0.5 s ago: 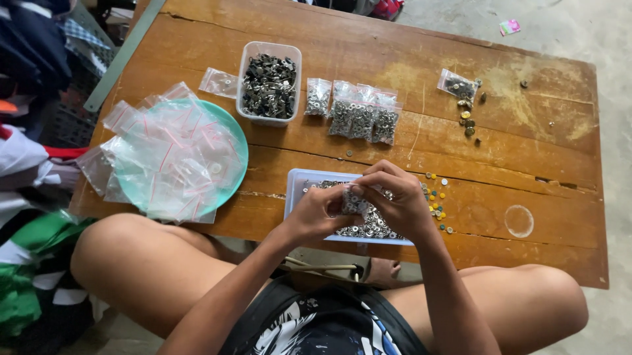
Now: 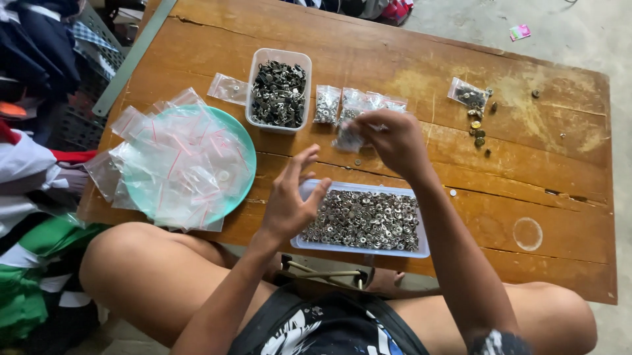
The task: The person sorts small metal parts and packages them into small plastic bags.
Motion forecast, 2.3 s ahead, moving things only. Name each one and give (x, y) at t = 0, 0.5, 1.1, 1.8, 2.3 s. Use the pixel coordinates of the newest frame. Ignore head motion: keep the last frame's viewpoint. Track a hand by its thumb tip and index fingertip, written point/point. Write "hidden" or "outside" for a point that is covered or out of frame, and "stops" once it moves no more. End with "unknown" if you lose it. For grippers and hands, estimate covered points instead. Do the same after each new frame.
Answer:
small zip bag filled with metal parts: (348, 136) (325, 127) (322, 134) stops
left hand: (330, 181)/(317, 147) (301, 166)/(308, 167) (223, 189)/(227, 176) (193, 189)/(190, 183) (239, 172)/(241, 166)
right hand: (354, 127)/(352, 124) (339, 115)/(328, 103) (376, 218)/(370, 209) (376, 224)/(372, 219) (385, 221)/(377, 216)

